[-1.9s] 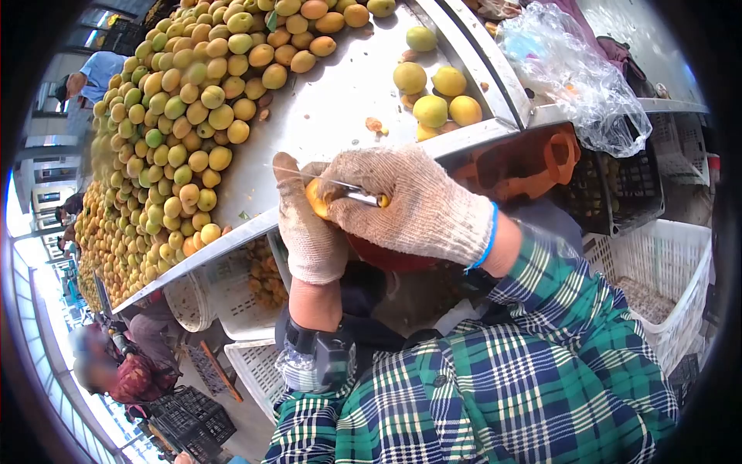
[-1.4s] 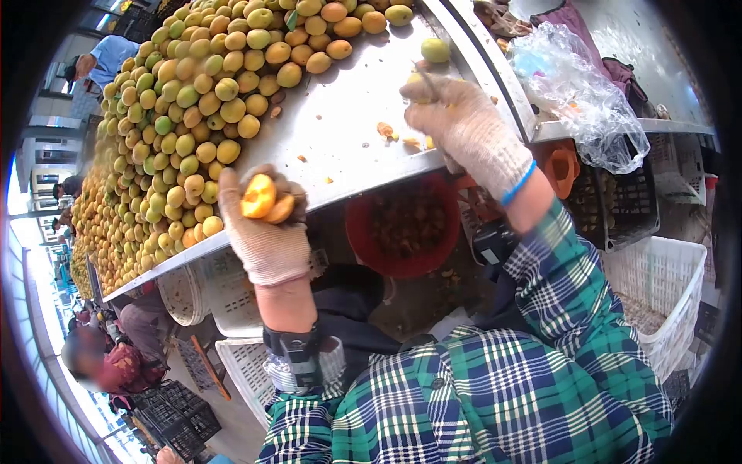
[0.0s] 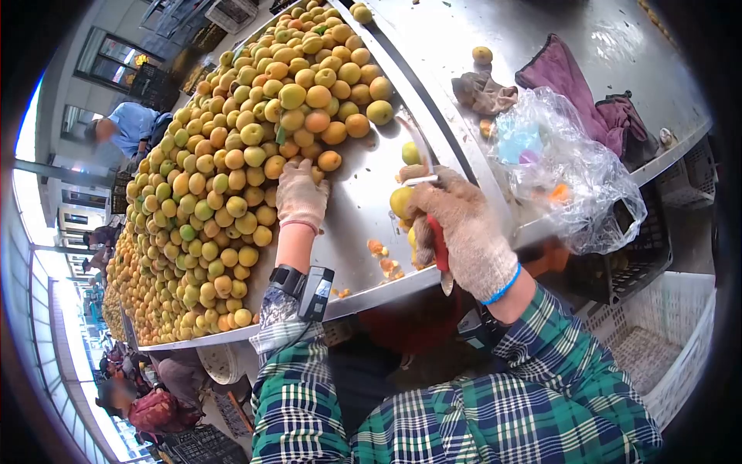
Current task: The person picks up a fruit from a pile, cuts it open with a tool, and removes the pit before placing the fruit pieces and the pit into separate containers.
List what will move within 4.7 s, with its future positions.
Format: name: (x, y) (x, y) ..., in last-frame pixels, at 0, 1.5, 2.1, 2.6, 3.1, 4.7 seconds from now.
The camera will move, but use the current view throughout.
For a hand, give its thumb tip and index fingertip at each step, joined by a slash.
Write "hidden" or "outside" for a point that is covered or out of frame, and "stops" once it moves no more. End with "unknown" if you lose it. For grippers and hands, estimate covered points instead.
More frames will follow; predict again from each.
red-handled pitting knife: (432, 209) (351, 279) (360, 274) (347, 304) (347, 295) (339, 297)
yellow-orange apricot: (313, 174) (311, 298) (306, 305) (327, 297) (284, 300) (289, 300)
left hand: (323, 182)/(304, 158) (321, 296)/(319, 282) (302, 298)/(316, 294) (322, 291)/(338, 285) (259, 287)/(294, 275) (290, 299)/(288, 270)
right hand: (418, 193)/(406, 180) (355, 296)/(339, 260) (352, 294)/(346, 264) (345, 321)/(346, 317) (343, 311)/(344, 284) (336, 307)/(325, 269)

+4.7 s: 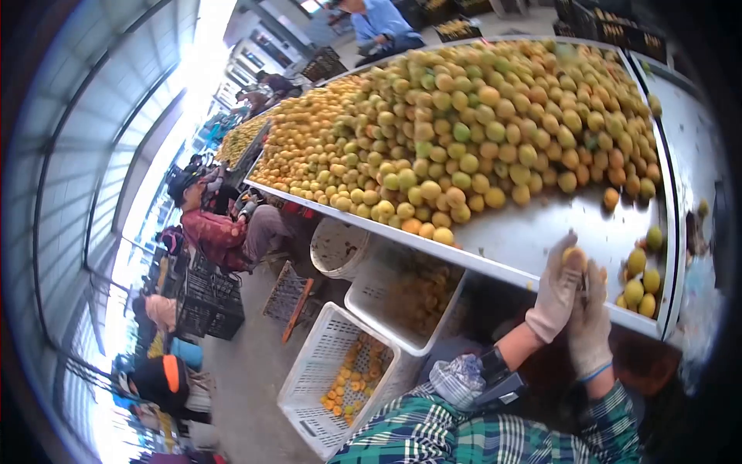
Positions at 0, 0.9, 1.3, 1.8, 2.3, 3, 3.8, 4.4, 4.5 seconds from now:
red-handled pitting knife: (586, 290) (480, 346) (459, 366) hidden hidden (562, 372) outside outside (514, 460)
yellow-orange apricot: (573, 260) (450, 370) (409, 403) (490, 377) (494, 347) (493, 377) (489, 420) (501, 443) (512, 432)
left hand: (578, 260)/(573, 239) (458, 389)/(457, 347) (406, 421)/(432, 386) (496, 399)/(483, 371) (500, 370)/(497, 340) (519, 397)/(519, 376) (496, 400)/(525, 375) (507, 455)/(518, 424) (517, 448)/(524, 418)
right hand: (578, 295)/(592, 262) (470, 381)/(493, 342) (457, 397)/(476, 363) (499, 364)/(510, 342) (476, 363)/(484, 349) (529, 384)/(540, 369) (487, 458)/(493, 439) (533, 449)/(502, 445) (550, 427)/(519, 430)

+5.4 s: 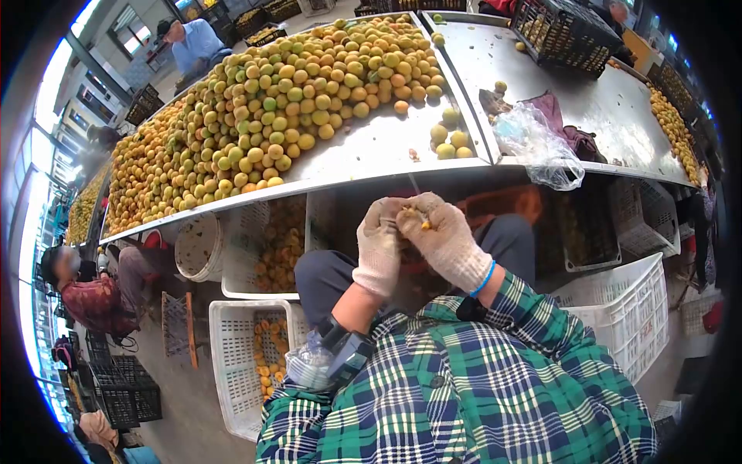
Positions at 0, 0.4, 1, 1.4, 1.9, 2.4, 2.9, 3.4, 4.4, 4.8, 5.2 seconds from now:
red-handled pitting knife: (422, 211) (448, 198) (431, 207) (428, 230) (430, 219) (483, 155) (475, 94) (458, 85) (414, 131) (404, 143) (395, 141)
yellow-orange apricot: (408, 216) (407, 203) (406, 235) (232, 313) hidden hidden hidden hidden hidden hidden hidden
orange apricot: (401, 107) (401, 107) (401, 107) (401, 107) (401, 107) (401, 107) (401, 107) (400, 119) (401, 136) (387, 148) (356, 139)
left hand: (393, 201)/(407, 206) (373, 179)/(388, 195) (402, 213)/(414, 209) (218, 306)/(229, 302) (216, 364)/(225, 360) (267, 177)/(274, 176) (399, 94)/(404, 83) (420, 105)/(410, 113) (399, 110)/(400, 122) (385, 121)/(389, 132) (336, 116)/(361, 117)
right hand: (399, 218)/(404, 210) (425, 196)/(421, 191) (412, 212)/(406, 193) (403, 205)/(403, 197) (416, 186)/(413, 180) (474, 133)/(473, 135) (471, 90)/(462, 90) (454, 81)/(448, 88) (417, 144)/(423, 110) (399, 151)/(402, 137) (386, 141)/(398, 128)

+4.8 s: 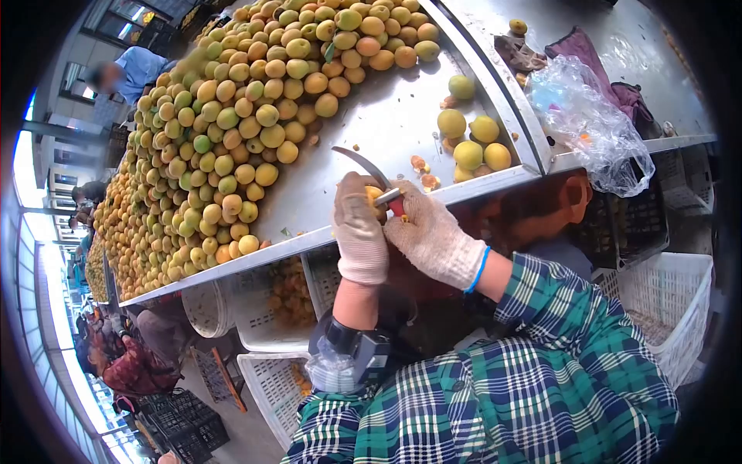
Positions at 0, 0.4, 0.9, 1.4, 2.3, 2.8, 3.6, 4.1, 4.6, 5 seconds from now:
red-handled pitting knife: (392, 198) (378, 201) (379, 204) (375, 205) (374, 190) (372, 191) (400, 193) (402, 196) (419, 175) (439, 194)
orange apricot: (371, 197) (325, 188) (340, 187) (341, 189) (349, 179) (352, 178) (382, 188) (383, 198) (375, 187) (389, 188)
left hand: (357, 182)/(368, 187) (286, 185)/(322, 168) (304, 183)/(340, 163) (321, 190)/(337, 164) (342, 174)/(355, 164) (356, 171)/(368, 171) (404, 181)/(394, 174) (374, 186)/(385, 189) (374, 176)/(385, 190) (375, 177)/(391, 186)
right hand: (387, 220)/(388, 184) (365, 213)/(380, 170) (378, 222)/(387, 170) (378, 227)/(384, 172) (381, 213)/(384, 158) (381, 211)/(386, 156) (401, 207)/(398, 204) (396, 230)/(406, 229) (388, 192)/(398, 186) (410, 176)/(413, 191)

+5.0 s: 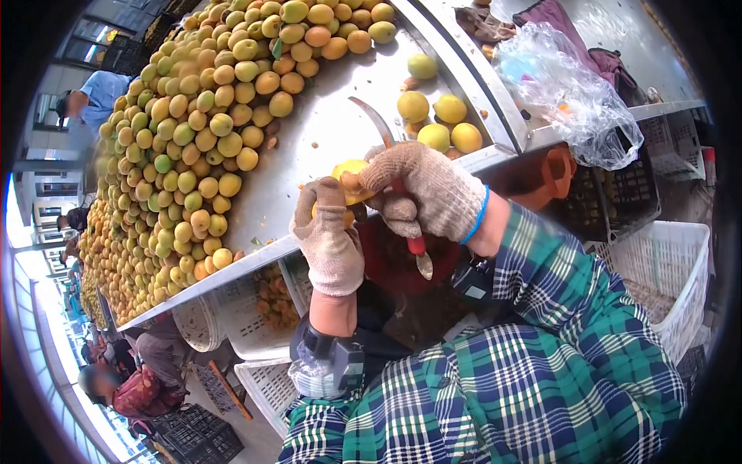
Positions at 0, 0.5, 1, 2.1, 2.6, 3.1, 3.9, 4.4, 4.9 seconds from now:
red-handled pitting knife: (400, 188) (402, 186) (392, 181) (388, 194) (415, 165) (472, 91) (445, 43) (356, 137) (332, 175)
orange apricot: (347, 186) (343, 190) (353, 197) (204, 327) (294, 385) hidden hidden hidden hidden
yellow apricot: (359, 42) (359, 42) (359, 42) (359, 42) (359, 42) (359, 42) (359, 64) (328, 151) (300, 184)
left hand: (325, 179)/(347, 185) (355, 180)/(354, 174) (339, 179)/(342, 174) (197, 319)/(198, 309) (256, 383)/(261, 385) (203, 191)/(207, 180) (365, 71)/(351, 58) (294, 142)/(331, 135) (267, 169)/(307, 169)
right hand: (364, 172)/(370, 188) (364, 166)/(364, 184) (350, 174)/(360, 191) (356, 160)/(349, 152) (384, 130)/(379, 127) (483, 47)/(460, 48) (435, 31)/(422, 36) (355, 153)/(352, 109) (338, 196)/(325, 145)

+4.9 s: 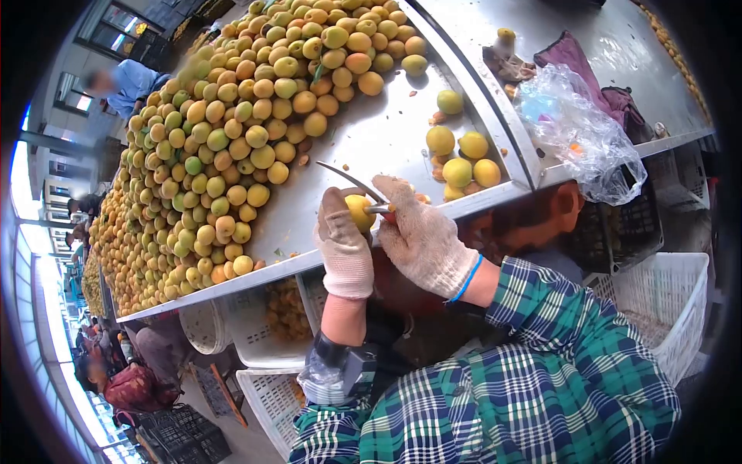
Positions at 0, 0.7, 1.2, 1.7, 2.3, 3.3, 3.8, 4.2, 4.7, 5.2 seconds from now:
red-handled pitting knife: (385, 208) (386, 231) (380, 232) (374, 222) (364, 239) (380, 236) (382, 243) (386, 258) (403, 248) (443, 210)
yellow apricot: (357, 213) (354, 229) (341, 218) (341, 212) (327, 229) (354, 228) (368, 239) (378, 247) (384, 245) (348, 222)
left hand: (328, 195)/(360, 199) (329, 195)/(357, 205) (299, 201)/(353, 200) (303, 207)/(345, 191) (308, 229)/(331, 210) (382, 223)/(360, 220) (393, 237)/(368, 224) (412, 263)/(376, 234) (415, 254)/(383, 219) (374, 220)/(340, 201)
right hand: (387, 228)/(381, 180) (387, 261)/(377, 241) (377, 248)/(390, 198) (365, 237)/(378, 196) (366, 261)/(372, 210) (385, 258)/(389, 219) (385, 250)/(387, 228) (393, 255)/(391, 232) (396, 256)/(386, 243) (421, 231)/(403, 198)

